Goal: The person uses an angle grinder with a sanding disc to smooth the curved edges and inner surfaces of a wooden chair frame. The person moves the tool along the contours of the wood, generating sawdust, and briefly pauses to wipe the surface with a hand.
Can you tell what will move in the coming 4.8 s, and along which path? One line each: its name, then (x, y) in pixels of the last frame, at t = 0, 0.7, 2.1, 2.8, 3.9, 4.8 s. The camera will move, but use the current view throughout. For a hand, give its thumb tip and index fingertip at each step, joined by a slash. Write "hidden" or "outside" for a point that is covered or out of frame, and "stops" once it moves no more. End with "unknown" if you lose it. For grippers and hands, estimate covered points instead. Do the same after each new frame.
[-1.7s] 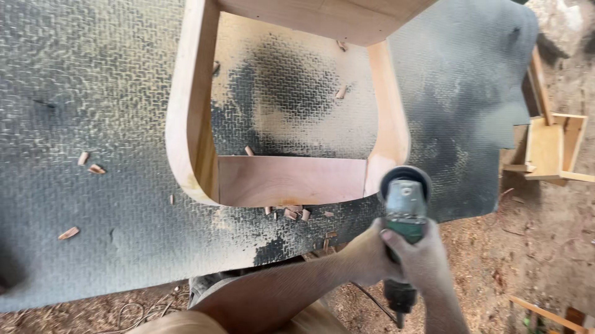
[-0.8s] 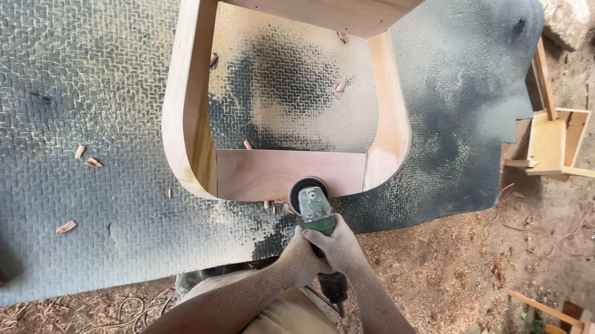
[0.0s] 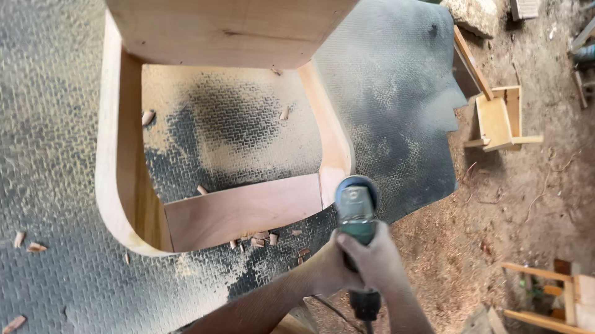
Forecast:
green angle grinder with sanding disc: (358, 234) (335, 205) (324, 190) (309, 209) (317, 189) (317, 181)
left hand: (367, 290)/(363, 235) (355, 254)/(348, 222) (332, 242)/(339, 227) (323, 257)/(317, 230) (332, 237)/(327, 206) (326, 228)/(332, 205)
right hand: (340, 239)/(360, 231) (324, 212)/(346, 201) (316, 200)/(339, 188) (301, 219)/(323, 207) (307, 199)/(331, 191) (308, 190)/(330, 185)

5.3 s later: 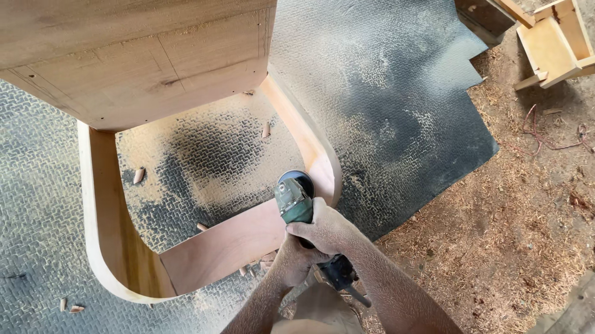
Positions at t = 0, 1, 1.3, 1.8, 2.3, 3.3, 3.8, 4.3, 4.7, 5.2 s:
green angle grinder with sanding disc: (301, 216) (305, 237) (297, 248) (318, 226) (298, 260) (307, 251) (276, 286) (320, 241) (309, 262) (304, 270)
left hand: (333, 252)/(324, 224) (333, 279)/(325, 258) (334, 284)/(325, 262) (343, 273)/(329, 240) (325, 300)/(317, 275) (338, 297)/(329, 265) (314, 316)/(283, 289) (348, 290)/(336, 254) (336, 308)/(328, 281) (340, 311)/(325, 281)
right hand: (290, 229)/(315, 212) (296, 250)/(320, 231) (290, 263)/(310, 241) (309, 240)/(337, 224) (291, 275)/(309, 253) (300, 265)/(318, 243) (272, 303)/(272, 276) (310, 257)/(335, 236) (303, 277)/(320, 254) (298, 284)/(315, 255)

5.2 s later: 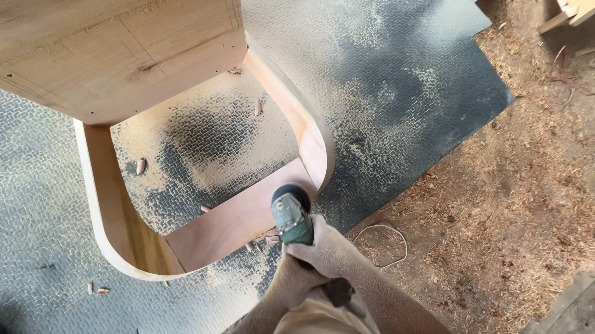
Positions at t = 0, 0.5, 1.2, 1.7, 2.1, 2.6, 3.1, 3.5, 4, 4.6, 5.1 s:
green angle grinder with sanding disc: (298, 236) (303, 221) (269, 253) (306, 184) (291, 215) (263, 234) (264, 220) (298, 204) (350, 182) (269, 216) (302, 201)
left hand: (334, 271)/(321, 245) (337, 261)/(326, 236) (308, 276)/(274, 252) (335, 233)/(328, 199) (320, 254)/(306, 226) (299, 261)/(257, 238) (301, 242)/(262, 225) (338, 238)/(321, 209) (379, 232)/(379, 191) (284, 253)/(262, 238) (330, 231)/(311, 206)
right hand: (291, 248)/(310, 222) (295, 235)/(319, 214) (263, 268)/(266, 243) (296, 201)/(322, 179) (282, 228)/(299, 208) (254, 247)/(253, 231) (254, 234)/(261, 212) (287, 218)/(308, 194) (338, 193)/(365, 172) (280, 218)/(281, 206) (292, 212)/(305, 194)

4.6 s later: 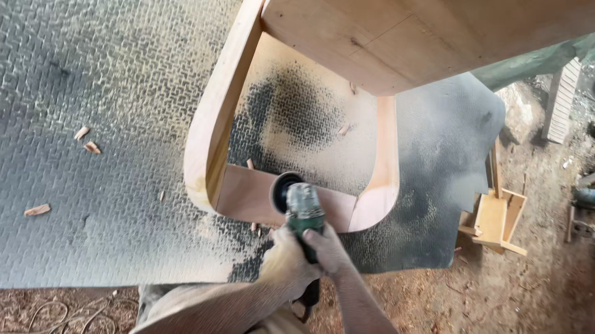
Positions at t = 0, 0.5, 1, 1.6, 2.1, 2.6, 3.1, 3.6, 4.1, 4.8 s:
green angle grinder with sanding disc: (305, 227) (342, 240) (391, 250) (436, 248) (302, 223) (359, 233) (404, 241) (444, 241) (304, 217) (383, 232)
left hand: (320, 275)/(290, 240) (359, 283)/(340, 248) (410, 301)/(412, 270) (433, 302)/(437, 264) (319, 262)/(290, 231) (376, 275)/(354, 237) (420, 285)/(424, 259) (439, 293)/(440, 253) (323, 258)/(290, 230) (395, 275)/(397, 248)
right hand: (306, 234)/(302, 222) (331, 242)/(339, 234) (379, 252)/(396, 250) (420, 247)/(425, 247) (301, 229)/(294, 211) (349, 236)/(354, 227) (389, 238)/(402, 237) (430, 240)/(438, 237) (302, 223)/(295, 206) (371, 231)/(383, 226)

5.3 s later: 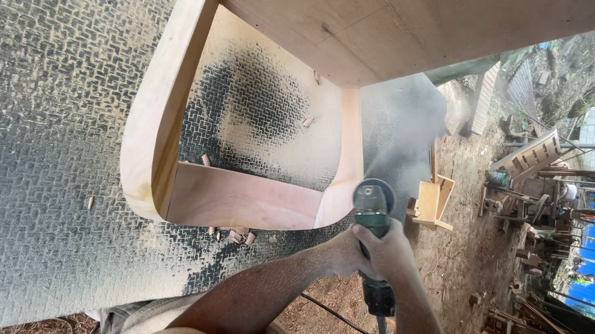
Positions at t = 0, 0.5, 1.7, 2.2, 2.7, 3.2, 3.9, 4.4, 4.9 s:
green angle grinder with sanding disc: (374, 232) (285, 224) (349, 229) (394, 225) (390, 261) (396, 263) (388, 260) (354, 278) (325, 305)
left hand: (379, 277)/(388, 254) (298, 268)/(270, 233) (364, 268)/(368, 246) (400, 268)/(406, 240) (316, 237)/(319, 190) (298, 248)/(269, 191) (332, 258)/(315, 211) (227, 261)/(225, 204) (7, 133)/(95, 89)
right hand: (358, 230)/(377, 228) (281, 227)/(282, 211) (336, 228)/(350, 224) (380, 221)/(387, 220) (403, 258)/(387, 246) (410, 261)/(391, 247) (405, 250)/(386, 238) (369, 268)/(351, 253) (343, 305)/(323, 280)

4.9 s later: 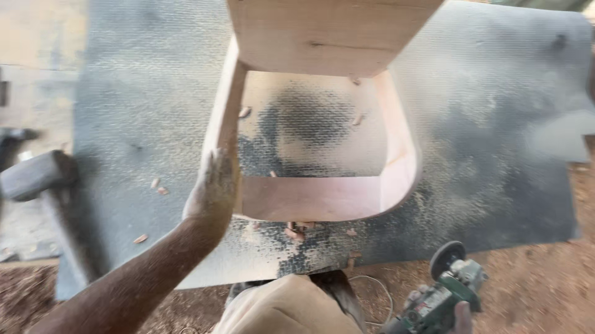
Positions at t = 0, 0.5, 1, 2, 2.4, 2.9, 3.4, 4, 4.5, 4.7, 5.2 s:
green angle grinder with sanding disc: (444, 297) (489, 317) (506, 317) (379, 247) (309, 234) (393, 228) (424, 226) (531, 254) (515, 267) (490, 258) (335, 240)
left hand: (207, 181)/(233, 151) (356, 250)/(341, 195) (436, 237)/(398, 185) (322, 274)/(303, 234) (342, 267)/(305, 227) (414, 271)/(396, 235) (445, 274)/(447, 243) (395, 244)/(376, 198) (436, 229)/(402, 182) (358, 226)/(366, 189) (319, 275)/(292, 228)
right hand: (463, 295)/(441, 273) (493, 317)/(472, 301) (501, 319)/(481, 305) (388, 247)/(378, 239) (305, 238)/(302, 226) (380, 229)/(393, 227) (407, 227)/(434, 229) (516, 246)/(514, 242) (512, 262)/(508, 254) (483, 259)/(483, 251) (329, 239)/(328, 229)

